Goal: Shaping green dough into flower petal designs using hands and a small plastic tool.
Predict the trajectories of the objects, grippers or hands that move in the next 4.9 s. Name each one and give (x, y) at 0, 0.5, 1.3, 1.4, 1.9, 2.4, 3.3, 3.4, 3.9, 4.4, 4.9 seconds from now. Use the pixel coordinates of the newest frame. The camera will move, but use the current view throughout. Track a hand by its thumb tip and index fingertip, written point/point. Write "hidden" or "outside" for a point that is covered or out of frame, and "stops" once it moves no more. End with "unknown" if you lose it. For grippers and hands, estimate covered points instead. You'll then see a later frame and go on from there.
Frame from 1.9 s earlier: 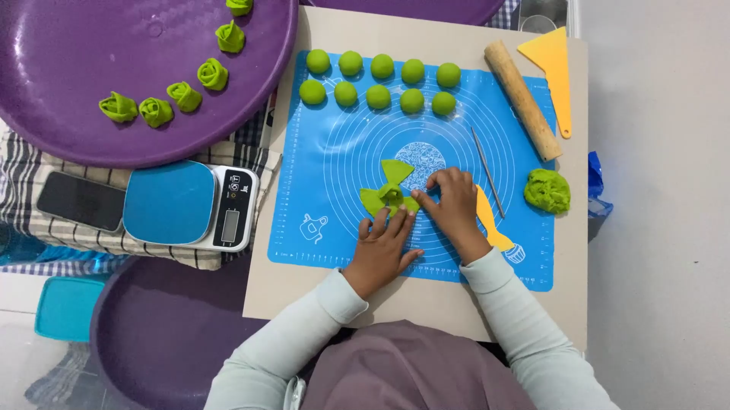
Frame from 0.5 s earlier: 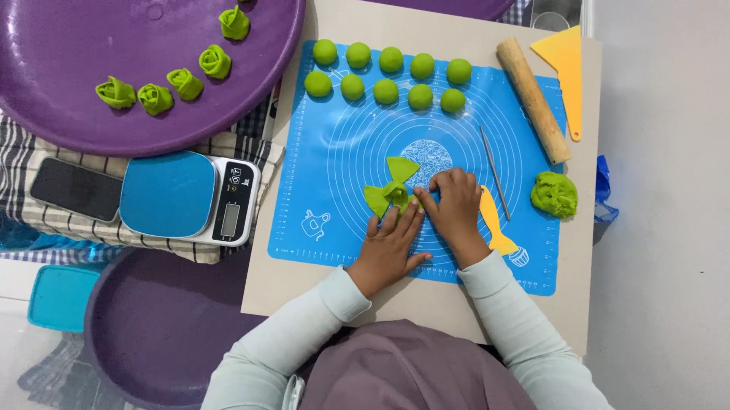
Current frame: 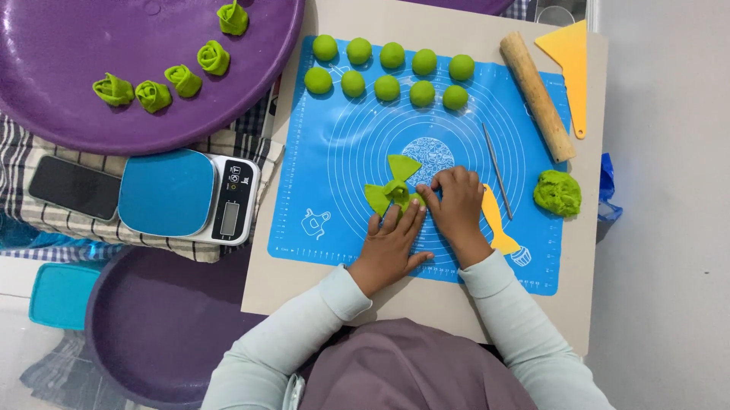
left hand: (433, 255)/(422, 210) (432, 252)/(424, 209) (436, 259)/(422, 207) (436, 257)/(423, 207) (435, 259)/(422, 208) (435, 262)/(422, 209) (431, 261)/(418, 219) (431, 259)/(420, 221) (424, 249)/(419, 234) (423, 245)/(415, 239) (414, 241)/(408, 240)
right hand: (419, 185)/(435, 190) (422, 184)/(435, 191) (420, 188)/(434, 191) (419, 188)/(434, 191) (420, 184)/(435, 192) (421, 185)/(435, 191) (412, 201)/(418, 199) (412, 210)/(411, 205) (423, 217)/(408, 209) (412, 217)/(402, 215) (409, 221)/(396, 213)

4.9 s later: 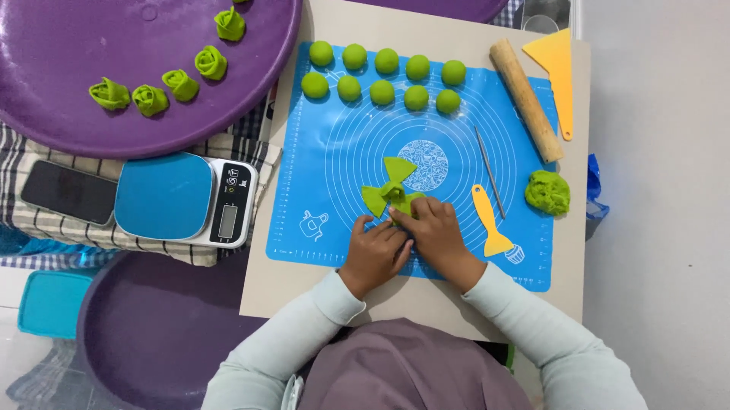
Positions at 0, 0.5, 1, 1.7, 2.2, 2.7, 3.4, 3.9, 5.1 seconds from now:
left hand: (412, 240)/(405, 239) (404, 236)/(394, 239) (398, 227)/(393, 225) (398, 227)/(396, 223) (405, 227)/(392, 217) (398, 212)/(393, 214) (392, 208)/(394, 206) (390, 207)/(396, 208) (387, 207)/(386, 201)
right hand: (406, 220)/(394, 213) (402, 229)/(392, 218) (410, 226)/(399, 219) (418, 201)/(422, 198) (416, 190)/(415, 182) (411, 177)/(407, 172) (394, 174)/(391, 165) (390, 176)/(391, 167) (391, 210)/(395, 178)

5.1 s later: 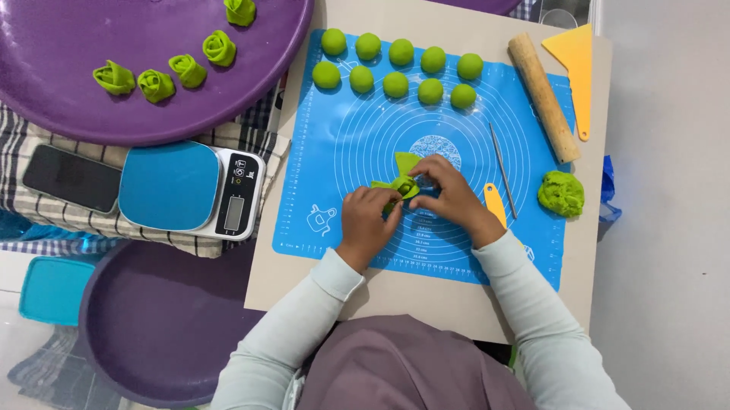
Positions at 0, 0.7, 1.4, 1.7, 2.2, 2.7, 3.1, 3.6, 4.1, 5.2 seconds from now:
left hand: (400, 203)/(399, 197) (392, 204)/(394, 200) (396, 206)/(398, 203) (392, 199)/(394, 193) (390, 195)/(392, 191) (389, 200)/(392, 197) (389, 201)/(392, 198) (398, 210)/(395, 202) (410, 222)/(396, 200) (417, 267)/(394, 217)
right hand: (403, 206)/(408, 173) (405, 198)/(405, 178) (411, 195)/(410, 179) (405, 195)/(406, 179) (403, 196)/(404, 182) (400, 195)/(400, 195) (397, 198)/(398, 198) (399, 197)/(399, 195) (408, 203)/(397, 197) (520, 215)/(530, 204)

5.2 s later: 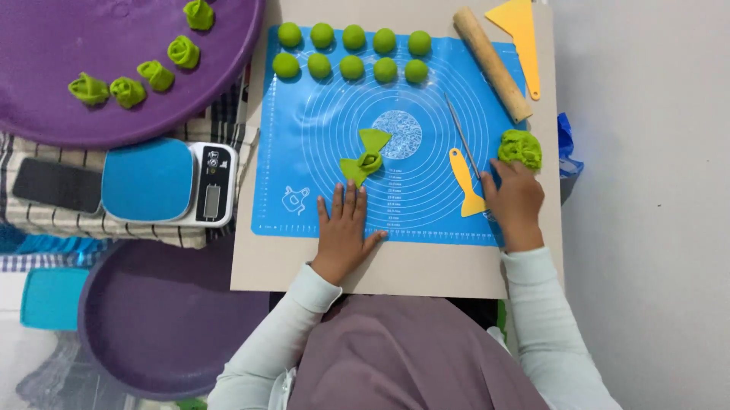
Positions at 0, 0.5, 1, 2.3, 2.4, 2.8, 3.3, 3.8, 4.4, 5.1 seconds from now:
thin metal stick: (463, 141) (457, 136) (463, 137) (368, 188) (367, 188) (358, 194) (371, 187) (355, 197) (466, 149) (484, 147)
left hand: (388, 231)/(362, 188) (381, 270)/(373, 234) (384, 247)/(384, 225) (337, 178)/(348, 144) (334, 181)/(347, 147) (322, 196)/(334, 161) (345, 180)/(358, 145) (323, 195)/(337, 158) (327, 193)/(320, 163) (330, 191)/(322, 161)
right hand: (482, 174)/(490, 162) (464, 152)/(471, 160) (462, 168)/(458, 168) (381, 202)/(377, 197) (378, 206)/(374, 200) (372, 213)/(367, 210) (378, 203)/(373, 189) (360, 216)/(354, 207) (466, 175)/(464, 163) (462, 314)/(434, 260)

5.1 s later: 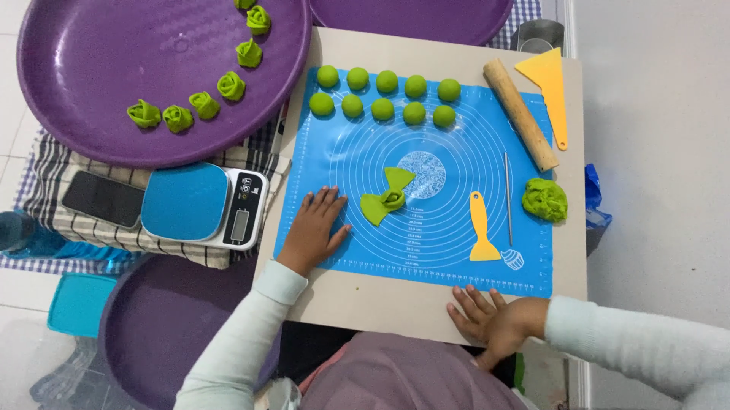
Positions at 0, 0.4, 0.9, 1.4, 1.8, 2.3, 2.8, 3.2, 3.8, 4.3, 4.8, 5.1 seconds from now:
left hand: (350, 226)/(346, 197) (348, 225)/(345, 196) (348, 223)/(345, 198) (347, 222)/(345, 199) (366, 209)/(370, 186) (378, 196)/(378, 194) (372, 198)/(376, 192) (378, 196)/(384, 190) (382, 196)/(388, 191) stops
right hand: (474, 368)/(449, 306) (447, 329)/(443, 284) (372, 232)/(376, 222) (372, 219)/(378, 222) (384, 215)/(389, 215) (386, 214)/(393, 210) (396, 211)/(397, 210) (400, 211)/(397, 209) (406, 207)/(402, 210) (406, 211)/(404, 213) (409, 214)/(402, 216) (412, 216)/(400, 216)

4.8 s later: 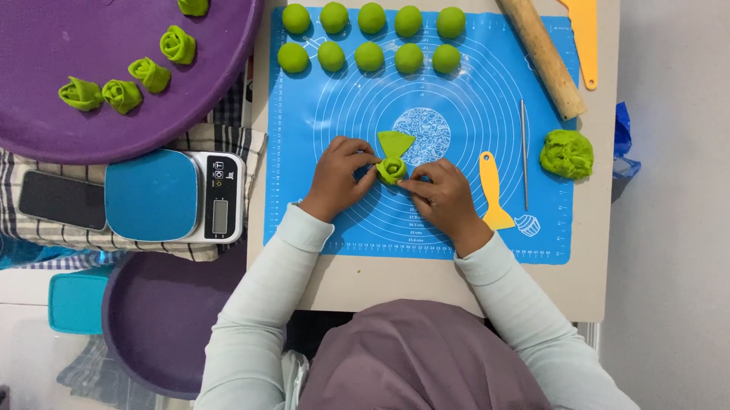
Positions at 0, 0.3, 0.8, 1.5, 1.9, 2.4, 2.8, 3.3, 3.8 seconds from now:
left hand: (375, 167)/(379, 162) (381, 169)/(379, 162) (388, 168)/(380, 162) (373, 157)/(367, 169) (376, 160)/(378, 163) (375, 164)/(380, 162) (383, 180)/(389, 153) (393, 183)/(395, 156) (393, 185)/(398, 157)
right hand: (410, 183)/(402, 187) (413, 185)/(400, 186) (415, 188)/(401, 186) (415, 190)/(400, 189) (414, 191)/(400, 188) (417, 189)/(401, 186) (393, 191)/(405, 183) (400, 184)/(405, 176) (406, 177)/(410, 179)

